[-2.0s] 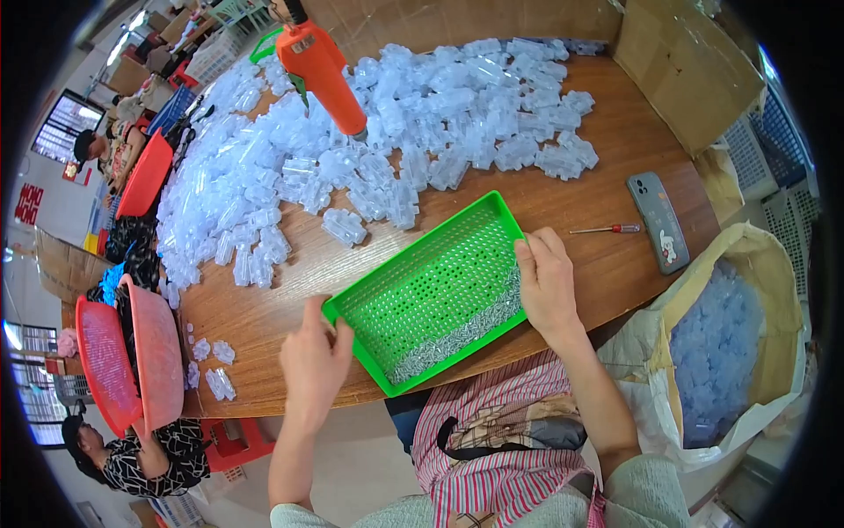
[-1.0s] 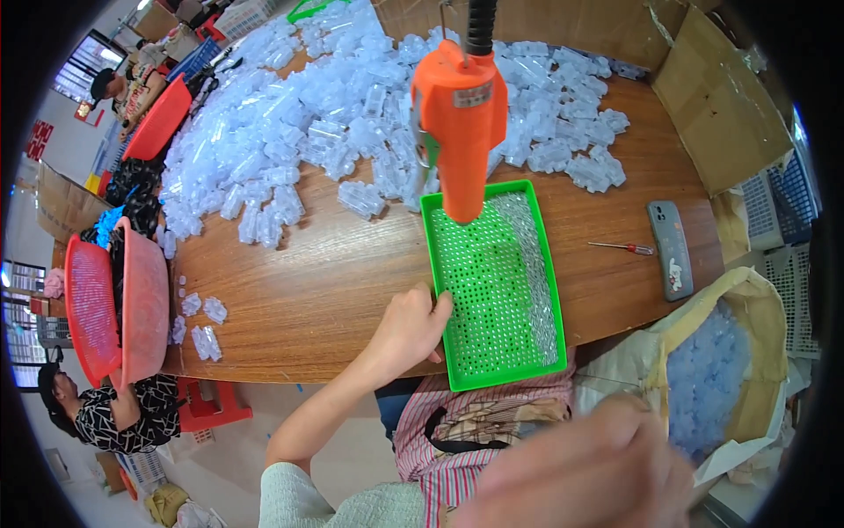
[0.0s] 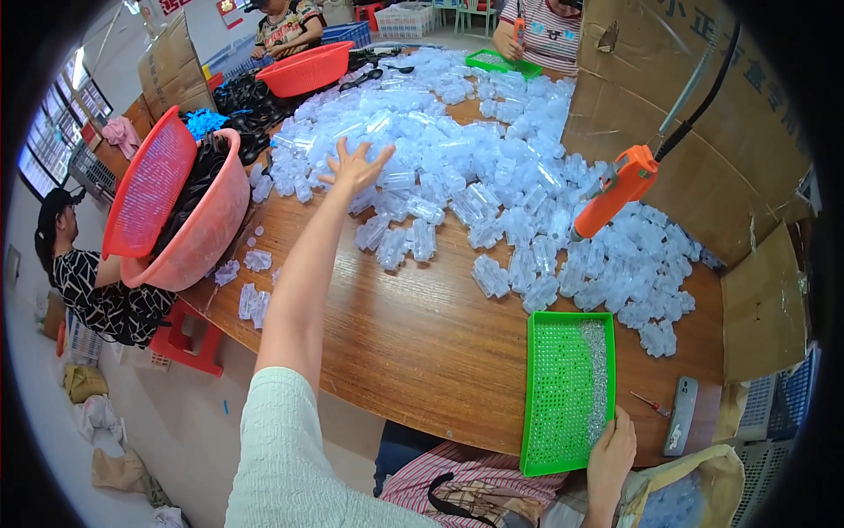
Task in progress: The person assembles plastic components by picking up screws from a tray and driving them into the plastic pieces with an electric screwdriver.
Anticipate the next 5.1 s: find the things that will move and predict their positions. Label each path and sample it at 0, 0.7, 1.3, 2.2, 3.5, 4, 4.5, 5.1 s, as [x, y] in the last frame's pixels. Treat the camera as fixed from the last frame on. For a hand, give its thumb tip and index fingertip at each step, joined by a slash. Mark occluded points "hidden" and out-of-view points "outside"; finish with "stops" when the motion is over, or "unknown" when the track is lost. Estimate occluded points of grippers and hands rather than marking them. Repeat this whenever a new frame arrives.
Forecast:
orange electric screwdriver: [616, 191] [616, 191] [616, 191] [603, 212] [612, 359] [594, 399] [563, 389] [614, 367]
clear plastic housing: hidden hidden [440, 332] [440, 332] [496, 394] [505, 396] stops
bunch of clear plastic housings: [372, 185] [430, 270] [426, 266] [368, 294] [379, 308] stops
left hand: [393, 147]/[367, 138] [442, 246]/[441, 208] [460, 228]/[449, 211] [381, 342]/[355, 302] [492, 422]/[500, 342] [503, 421]/[504, 344] [507, 417]/[510, 347] [504, 426]/[510, 359]
right hand: [608, 424]/[621, 404] [608, 403]/[612, 396] [631, 260]/[645, 270] [595, 218]/[599, 192] [627, 356]/[576, 341] [666, 436]/[582, 366] [578, 402]/[533, 365] [636, 363]/[581, 335]

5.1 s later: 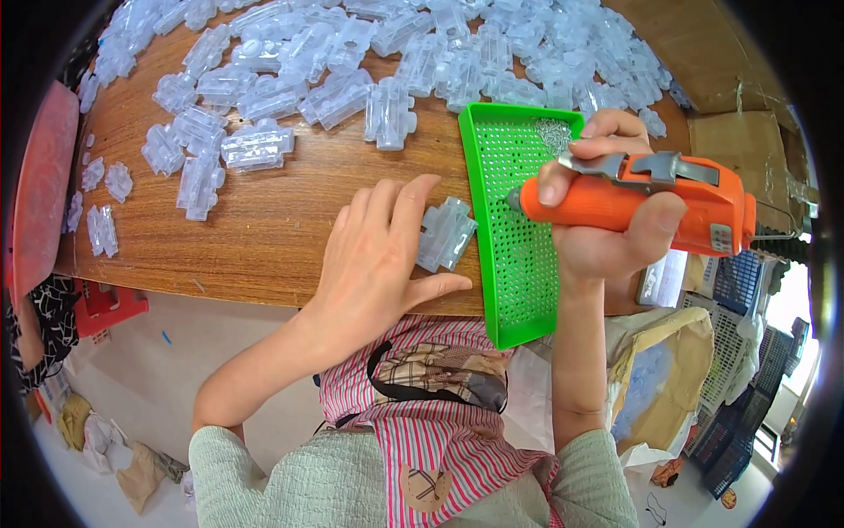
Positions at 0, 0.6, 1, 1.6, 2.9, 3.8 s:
orange electric screwdriver: [640, 201] [634, 192] [643, 269] [640, 244] [670, 253] [664, 263]
clear plastic housing: [444, 234] [443, 232] [441, 227] hidden [449, 216] [449, 220]
left hand: [447, 278]/[438, 175] [426, 261]/[426, 178] [429, 253]/[419, 167] unknown
right hand: [686, 204]/[565, 135] [674, 202]/[559, 142] [704, 383]/[584, 205] [715, 324]/[572, 183] [755, 347]/[638, 182] [735, 368]/[615, 199]

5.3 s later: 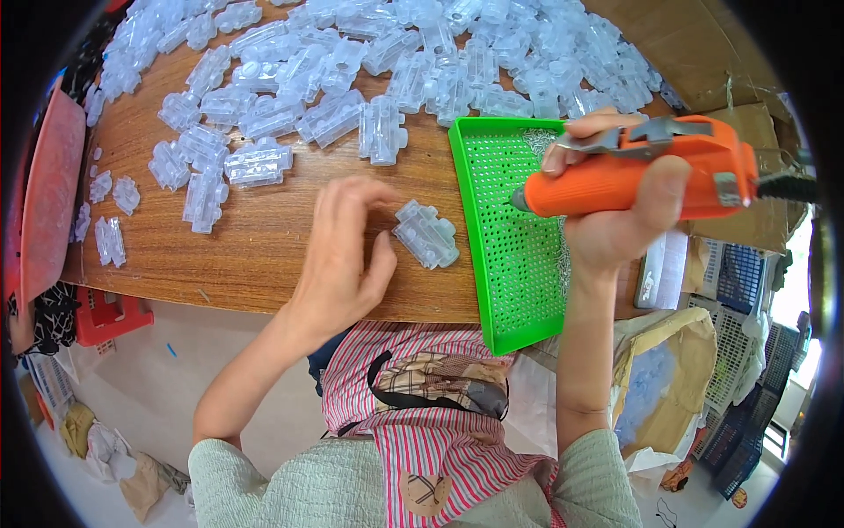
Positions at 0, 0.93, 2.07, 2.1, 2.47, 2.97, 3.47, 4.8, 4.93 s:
orange electric screwdriver: [640, 174] [647, 232] [634, 187] [631, 188] [624, 186] [622, 191] [619, 239] [663, 154] [650, 171]
clear plastic housing: [426, 234] [445, 236] [446, 250] [447, 250] [448, 249] [447, 249] [451, 251] hidden hidden
clear plastic housing: [382, 129] [382, 129] [382, 129] [382, 129] [382, 129] [382, 129] [382, 129] [389, 149] [400, 187]
left hand: [385, 233]/[384, 194] [440, 236]/[427, 261] [444, 241]/[408, 251] [445, 241]/[409, 250] [446, 241]/[414, 255] [446, 240]/[414, 256] [452, 241]/[419, 257] [396, 169]/[362, 171] [387, 214]/[372, 211]
right hand: [684, 175]/[568, 131] [740, 300]/[615, 168] [697, 197]/[576, 141] [676, 188]/[564, 143] [674, 187]/[564, 147] [672, 205]/[562, 149] [692, 327]/[549, 189] [745, 183]/[625, 106] [729, 195]/[607, 121]

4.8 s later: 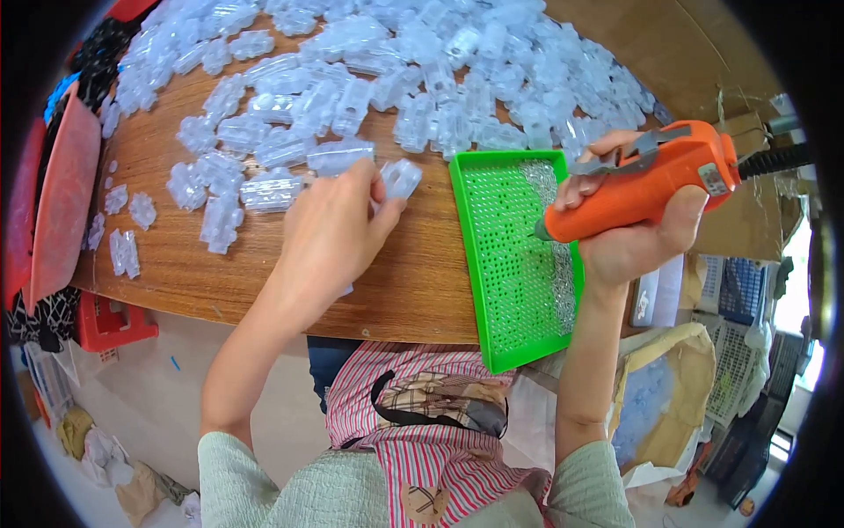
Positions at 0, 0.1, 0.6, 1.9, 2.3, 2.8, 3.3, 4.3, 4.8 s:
orange electric screwdriver: [642, 182] [630, 199] [615, 205] [612, 290] [570, 267] [550, 280] [620, 225] [618, 283] [571, 257]
clear plastic housing: [394, 183] [405, 219] [435, 263] [437, 271] [435, 273] [433, 272] [445, 283] [453, 282] [452, 279]
left hand: [400, 202]/[369, 203] [392, 243]/[378, 240] [429, 295]/[418, 248] [432, 280]/[412, 246] [439, 299]/[417, 259] [439, 298]/[417, 265] [441, 278]/[416, 294] [450, 280]/[435, 298] [451, 278]/[437, 299]
right hand: [720, 202]/[608, 138] [704, 215]/[592, 153] [681, 230]/[568, 169] [696, 385]/[578, 243] [664, 337]/[512, 209] [675, 319]/[502, 214] [697, 262]/[579, 185] [703, 375]/[590, 232] [662, 307]/[505, 212]

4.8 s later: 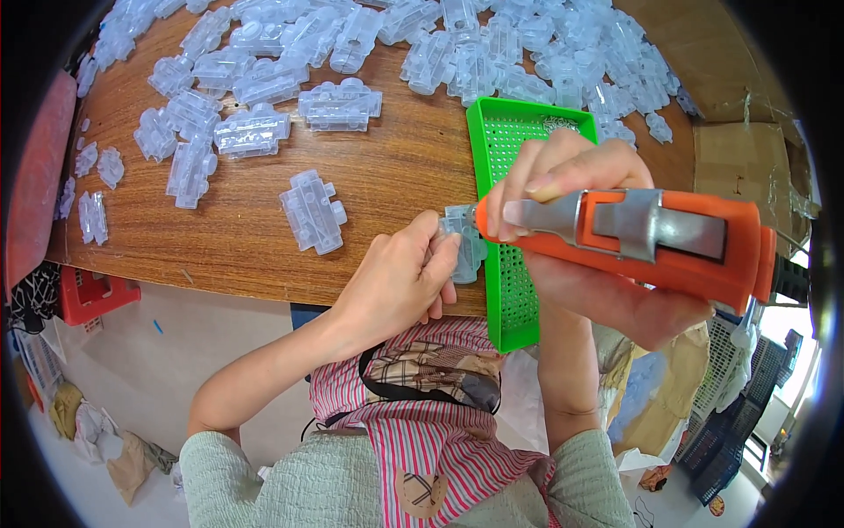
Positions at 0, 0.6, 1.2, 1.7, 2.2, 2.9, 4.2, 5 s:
orange electric screwdriver: [630, 238] [676, 232] [650, 233] [646, 255] [635, 258] [649, 245] [678, 262] [698, 221]
clear plastic housing: [460, 243] [454, 234] [452, 236] [456, 236] [454, 236] [451, 229] [440, 231] [362, 211]
clear plastic housing: [339, 106] [339, 106] [339, 106] [339, 106] [339, 106] [339, 106] [339, 106] [449, 248]
left hand: [457, 241]/[439, 264] [446, 236]/[434, 262] [450, 240]/[438, 270] [454, 243]/[441, 272] [448, 239]/[441, 268] [433, 260]/[452, 229] [420, 261]/[437, 236] [405, 229]/[407, 189]
right hand: [718, 314]/[551, 169] [740, 332]/[637, 185] [722, 312]/[609, 178] [727, 343]/[595, 176] [736, 335]/[541, 167] [713, 326]/[606, 203] [753, 358]/[631, 208] [753, 268]/[612, 165]

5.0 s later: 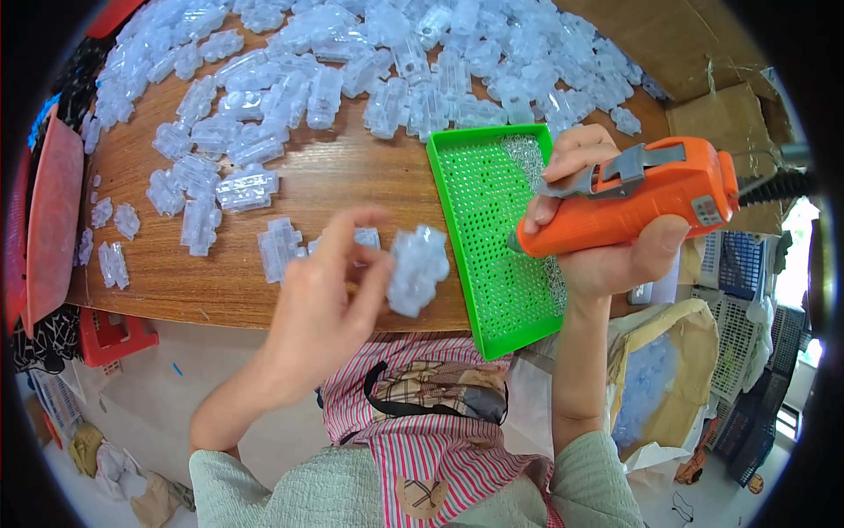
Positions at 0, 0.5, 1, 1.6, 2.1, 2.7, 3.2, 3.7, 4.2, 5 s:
orange electric screwdriver: [630, 198] [597, 207] [624, 237] [601, 276] [616, 282] [550, 291] [530, 306] [608, 260] [599, 209] [580, 269]
clear plastic housing: [417, 269] [420, 283] [430, 283] [429, 280] [424, 267] [428, 271] [428, 270] [439, 273] stops
left hand: [377, 258]/[375, 224] [391, 285]/[391, 274] [420, 294]/[402, 300] [424, 309]/[409, 309] [388, 313]/[390, 291] [419, 293]/[407, 242] [414, 290]/[408, 248] [407, 287]/[426, 227] [426, 276]/[407, 287] [433, 273]/[421, 292]
right hand: [695, 227]/[545, 168] [642, 230]/[551, 156] [710, 307]/[575, 188] [700, 383]/[557, 229] [711, 379]/[573, 228] [622, 420]/[475, 253] [643, 407]/[473, 261] [703, 358]/[535, 212] [680, 250]/[549, 173] [653, 376]/[502, 233]

